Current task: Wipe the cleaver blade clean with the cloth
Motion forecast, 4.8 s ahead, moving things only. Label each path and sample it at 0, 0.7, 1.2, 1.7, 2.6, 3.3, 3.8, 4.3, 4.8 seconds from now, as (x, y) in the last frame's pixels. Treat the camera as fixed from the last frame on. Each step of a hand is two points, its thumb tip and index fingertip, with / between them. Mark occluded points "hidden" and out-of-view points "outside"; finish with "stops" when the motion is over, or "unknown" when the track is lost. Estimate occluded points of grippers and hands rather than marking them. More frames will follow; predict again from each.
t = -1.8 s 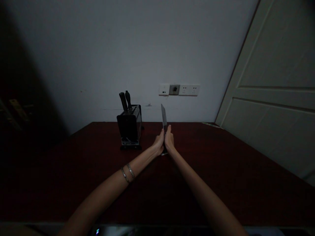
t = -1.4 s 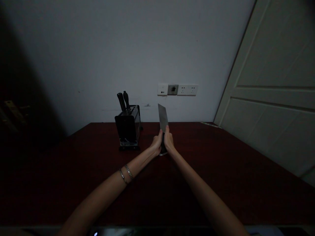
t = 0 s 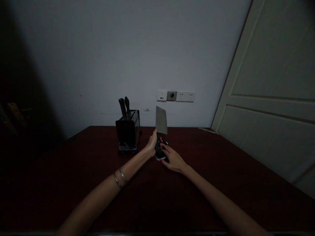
steel cleaver with black handle: (161, 128) (159, 128) (154, 131) (155, 136) (157, 137) (155, 138) (160, 139) (156, 137) (160, 139)
black and white cloth: (161, 154) (163, 150) (166, 147) (173, 133) (158, 121) (155, 134) (161, 120) (156, 134) (162, 120)
left hand: (156, 129)/(161, 138) (152, 131)/(157, 139) (148, 135)/(151, 143) (150, 139)/(152, 147) (151, 140)/(154, 149) (150, 141)/(153, 148) (153, 142)/(156, 150) (151, 142)/(154, 149) (153, 141)/(156, 151)
right hand: (162, 160)/(160, 149) (160, 158)/(158, 152) (167, 149)/(166, 147) (178, 126)/(177, 129) (156, 126)/(154, 121) (154, 140)/(150, 134) (161, 125)/(157, 121) (161, 141)/(152, 136) (165, 126)/(159, 122)

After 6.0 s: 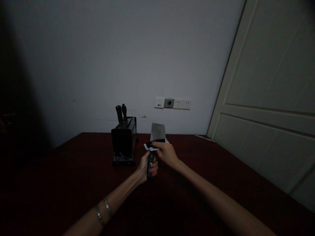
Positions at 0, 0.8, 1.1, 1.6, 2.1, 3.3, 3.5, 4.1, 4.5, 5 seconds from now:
black and white cloth: (155, 144) (156, 149) (165, 126) (160, 139) (162, 142) (162, 127) (157, 135) (156, 145) (158, 145) (169, 136)
right hand: (158, 149)/(151, 143) (160, 153)/(151, 147) (166, 131)/(161, 126) (164, 144)/(156, 138) (167, 147)/(158, 141) (163, 132)/(157, 126) (159, 142)/(151, 137) (160, 153)/(151, 147) (162, 155)/(152, 148) (170, 140)/(166, 133)

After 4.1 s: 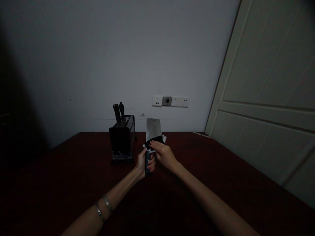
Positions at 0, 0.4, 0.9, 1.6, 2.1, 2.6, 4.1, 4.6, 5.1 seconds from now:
black and white cloth: (154, 143) (156, 143) (168, 134) (158, 135) (158, 135) (158, 135) (158, 132) stops
left hand: (146, 147)/(151, 158) (145, 146)/(150, 157) (146, 145)/(150, 156) (147, 141)/(151, 150) (147, 144)/(152, 152) stops
right hand: (159, 150)/(149, 145) (160, 152)/(150, 146) (168, 138)/(164, 131) (157, 144)/(150, 140) (159, 146)/(150, 144) (161, 145)/(150, 144) (162, 144)/(149, 144) stops

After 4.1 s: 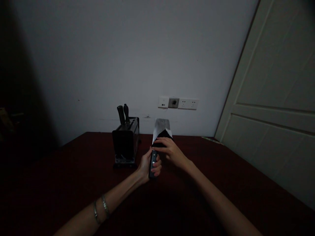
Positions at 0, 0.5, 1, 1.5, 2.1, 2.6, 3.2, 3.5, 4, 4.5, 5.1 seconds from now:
steel cleaver with black handle: (160, 142) (161, 143) (161, 142) (163, 144) (166, 145) (165, 146) (166, 147) (166, 147) (164, 144) (164, 142) (163, 141)
black and white cloth: (163, 138) (164, 137) (164, 137) (164, 137) (166, 139) (165, 140) (167, 140) (166, 141) (170, 137) (177, 131) (182, 130)
left hand: (152, 148)/(157, 160) (153, 148)/(158, 161) (153, 148)/(158, 161) (154, 148)/(159, 161) (156, 150)/(161, 163) (156, 150)/(161, 164) (157, 152)/(162, 165) (158, 152)/(162, 164) (156, 148)/(161, 162) (155, 146)/(163, 160) (157, 151)/(163, 156)
right hand: (167, 151)/(153, 150) (168, 150)/(154, 152) (169, 150)/(155, 151) (169, 149)/(155, 152) (170, 149)/(159, 154) (170, 149)/(158, 154) (172, 149)/(160, 155) (171, 149)/(158, 154) (179, 143)/(168, 146) (182, 133)/(174, 123) (185, 128)/(182, 119)

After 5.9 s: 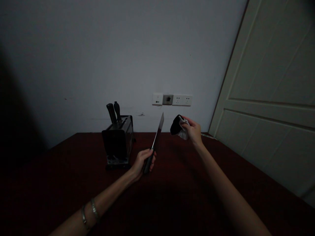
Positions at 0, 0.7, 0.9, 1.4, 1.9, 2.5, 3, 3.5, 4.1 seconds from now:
steel cleaver with black handle: (156, 140) (155, 139) (153, 140) (152, 141) (156, 142) (153, 143) (153, 144) (152, 146) (152, 147)
black and white cloth: (179, 127) (178, 127) (178, 127) (178, 127) (180, 125) (165, 138) (163, 145) (162, 149) (161, 149)
left hand: (154, 150)/(155, 155) (156, 152)/(154, 157) (158, 153)/(154, 156) (159, 155)/(155, 157) (158, 156)/(157, 159) (161, 157)/(158, 160) (161, 159)/(159, 162) (160, 160)/(158, 164) (160, 161)/(158, 165)
right hand: (182, 123)/(180, 117) (182, 124)/(180, 121) (182, 123)/(181, 120) (181, 123)/(181, 121) (183, 122)/(182, 118) (170, 140)/(162, 134) (169, 152)/(159, 148) (166, 156)/(155, 152) (166, 157)/(155, 155)

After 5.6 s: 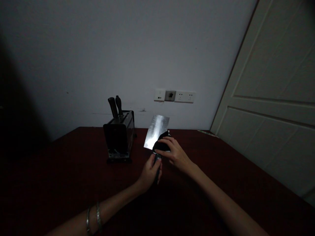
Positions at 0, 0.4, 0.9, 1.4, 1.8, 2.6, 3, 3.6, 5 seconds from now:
black and white cloth: (162, 143) (167, 140) (165, 141) (166, 143) (167, 140) (165, 142) (164, 143) (163, 145) (167, 156)
right hand: (167, 153)/(156, 151) (170, 150)/(160, 152) (170, 150)/(158, 147) (169, 151)/(158, 146) (169, 150)/(159, 148) (167, 151)/(158, 149) (164, 154)/(156, 151) (164, 154)/(155, 151) (168, 162)/(159, 155)

